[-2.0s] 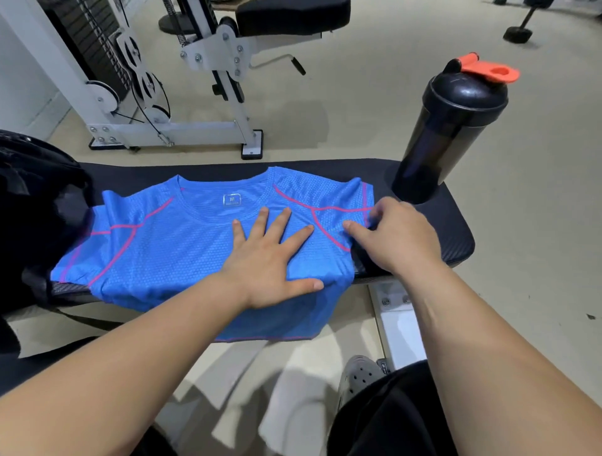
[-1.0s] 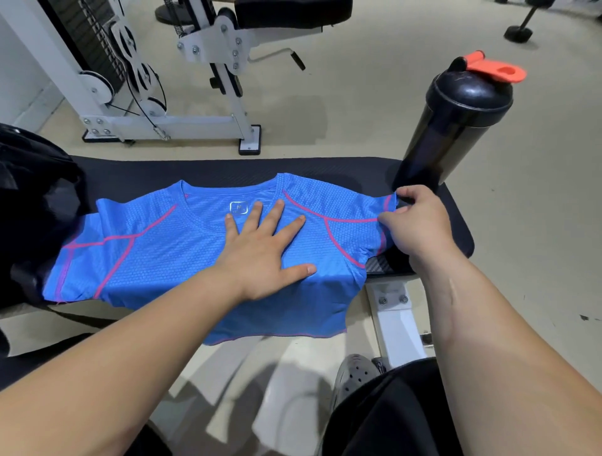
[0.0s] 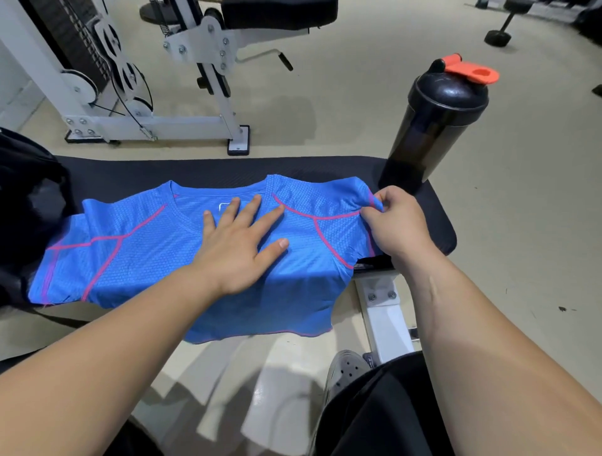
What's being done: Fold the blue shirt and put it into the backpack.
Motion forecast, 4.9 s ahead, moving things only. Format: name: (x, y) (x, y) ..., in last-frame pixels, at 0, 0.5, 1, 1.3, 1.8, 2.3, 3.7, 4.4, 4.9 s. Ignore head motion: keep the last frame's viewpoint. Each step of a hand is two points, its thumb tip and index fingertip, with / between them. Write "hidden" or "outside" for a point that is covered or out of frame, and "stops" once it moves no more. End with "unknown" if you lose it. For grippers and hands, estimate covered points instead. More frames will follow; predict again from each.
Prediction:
blue T-shirt with pink seams: (216, 258) (206, 256) (202, 256) (217, 253) (265, 237) (256, 237) (268, 235) stops
left hand: (284, 241)/(278, 205) (270, 232)/(270, 204) (256, 226)/(253, 200) (259, 241)/(241, 202) (296, 210)/(277, 177) (244, 193)/(250, 174) (116, 205)/(120, 193) (118, 207)/(123, 206) (115, 211)/(124, 180)
right hand: (369, 211)/(371, 211) (298, 210)/(304, 206) (266, 254)/(276, 214) (279, 239)/(286, 204) (316, 213)/(325, 180) (263, 217)/(284, 184) (217, 231)/(228, 195) stops

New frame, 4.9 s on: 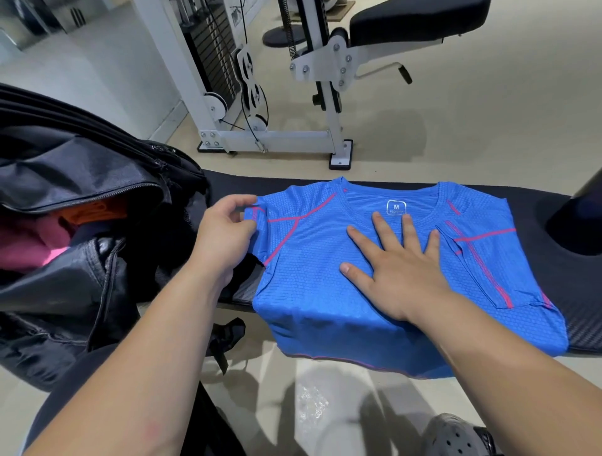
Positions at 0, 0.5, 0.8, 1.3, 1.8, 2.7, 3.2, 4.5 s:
blue T-shirt with pink seams: (397, 275) (396, 278) (378, 274) (384, 272) (384, 272) (376, 250) (376, 284) (373, 258)
left hand: (247, 229)/(258, 200) (318, 225)/(329, 202) (293, 192)/(302, 184) (302, 197)/(305, 180) (313, 203)/(311, 200) (295, 147)/(299, 145) (276, 262)/(274, 258) (300, 162)/(298, 164)
right hand: (343, 262)/(352, 222) (341, 261)/(350, 223) (417, 204)/(430, 171) (492, 213)/(501, 183) (491, 213)/(486, 221) (479, 151)/(479, 152) (483, 291)/(490, 276) (453, 160)/(461, 163)

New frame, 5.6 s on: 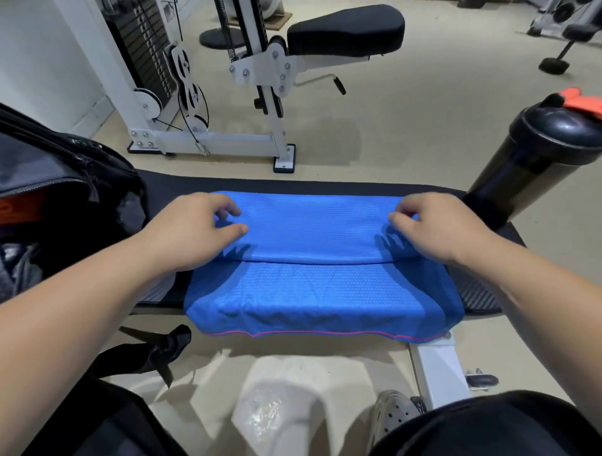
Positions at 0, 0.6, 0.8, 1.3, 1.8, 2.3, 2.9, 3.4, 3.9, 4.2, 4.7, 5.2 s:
blue T-shirt with pink seams: (320, 263) (319, 264) (320, 261) (319, 218) (322, 228) (321, 228) (323, 255) (323, 218) (320, 230) (311, 229) (316, 231) (318, 232)
left hand: (246, 224)/(240, 214) (255, 203)/(255, 199) (255, 193)/(255, 195) (240, 178)/(245, 176) (251, 229)/(247, 233) (268, 253)/(258, 221) (257, 235)/(257, 207) (244, 192)/(244, 187) (243, 244)/(235, 240) (220, 219)/(216, 213) (230, 239)/(236, 208) (225, 245)/(235, 220)
right hand: (394, 215)/(400, 228) (371, 211)/(374, 204) (373, 198)/(377, 200) (390, 177)/(395, 177) (414, 230)/(408, 230) (352, 231)/(364, 202) (390, 232)/(387, 209) (396, 197)/(401, 190) (398, 244)/(399, 232) (340, 210)/(343, 203) (298, 242)/(299, 211) (297, 246)/(300, 212)

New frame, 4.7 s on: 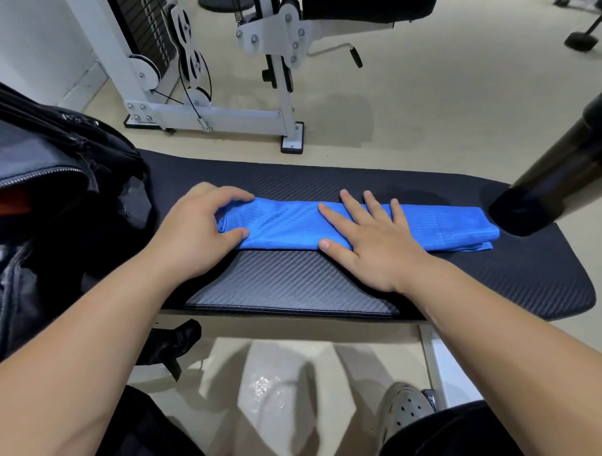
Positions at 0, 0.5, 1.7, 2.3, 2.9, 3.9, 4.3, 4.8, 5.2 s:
blue T-shirt with pink seams: (343, 226) (346, 227) (355, 224) (385, 221) (361, 227) (349, 226) (331, 223) (357, 224) (369, 222)
left hand: (246, 233)/(253, 198) (241, 239)/(253, 212) (357, 184)/(367, 159) (411, 198)/(415, 171) (420, 245)/(403, 188) (317, 211)/(322, 209) (290, 219)/(292, 202) (352, 206)/(364, 181) (367, 224)/(380, 213)
right hand: (324, 239)/(323, 202) (323, 243)/(324, 203) (397, 258)/(398, 209) (439, 244)/(440, 237) (408, 242)/(410, 204) (361, 260)/(358, 210) (325, 266)/(342, 206) (388, 184)/(374, 181) (403, 207)/(370, 185)

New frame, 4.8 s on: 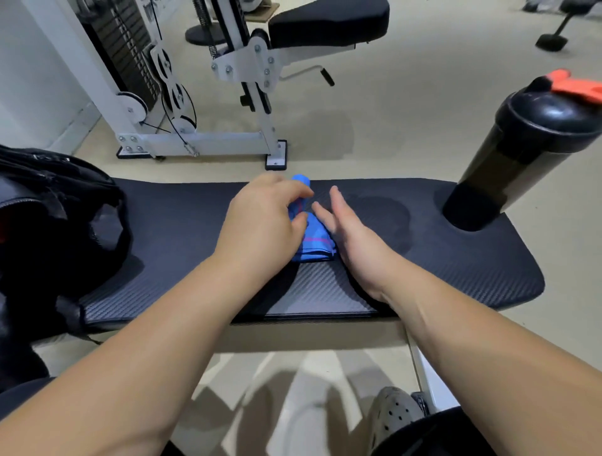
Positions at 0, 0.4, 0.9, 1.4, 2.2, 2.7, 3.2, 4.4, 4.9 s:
blue T-shirt with pink seams: (306, 230) (318, 228) (309, 231) (297, 252) (127, 296) outside outside (16, 176) (13, 185)
black backpack: (56, 235) (56, 235) (56, 235) (56, 235) (56, 235) (15, 236) (90, 192) (143, 179) (132, 178)
left hand: (298, 214)/(307, 191) (314, 230)/(327, 219) (308, 227)/(309, 200) (303, 256)/(307, 226) (146, 304)/(153, 266) outside outside (35, 200)/(26, 168) (71, 211)/(57, 155)
right hand: (323, 192)/(326, 190) (336, 212)/(319, 194) (309, 271)/(321, 215) (306, 336)/(312, 237) (123, 289)/(139, 228) outside outside (92, 28)/outside (85, 44)/outside

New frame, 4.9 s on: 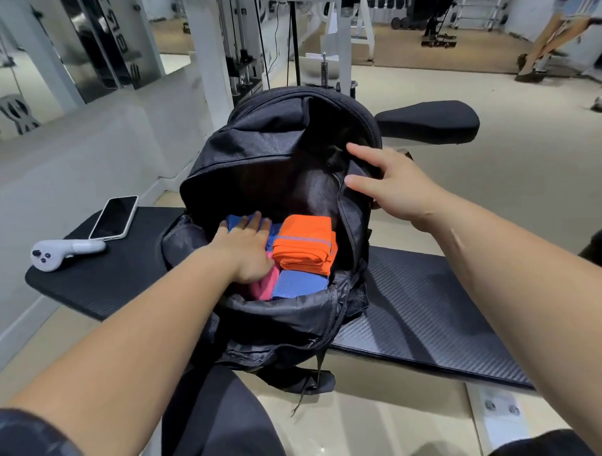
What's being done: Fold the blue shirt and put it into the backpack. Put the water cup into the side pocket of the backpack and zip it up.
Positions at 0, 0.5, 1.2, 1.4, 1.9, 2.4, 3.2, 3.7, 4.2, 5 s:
blue T-shirt with pink seams: (249, 233) (279, 249) (279, 249) (279, 249) (279, 249) hidden hidden hidden hidden hidden
black backpack: (273, 226) (271, 226) (276, 253) (297, 260) (366, 296) (371, 290) (431, 302) (431, 302) (431, 302) (413, 315)
black shaker bottle with orange cap: (594, 250) (594, 250) (594, 250) (594, 250) (594, 250) (594, 250) (594, 278) (595, 266) (497, 201) (429, 223)
left hand: (273, 254)/(265, 215) (305, 246)/(306, 207) (348, 164)/(353, 149) (391, 147)/(394, 136) (459, 217)/(452, 205) (490, 250)/(472, 254) outside outside (590, 233)/(561, 137) (495, 225)/(429, 171)
right hand: (345, 176)/(347, 143) (354, 182)/(345, 147) (378, 212)/(387, 225) (420, 197)/(428, 211) (464, 258)/(450, 260) (525, 269)/(529, 256) outside outside (521, 262)/(514, 260) (473, 269)/(471, 279)

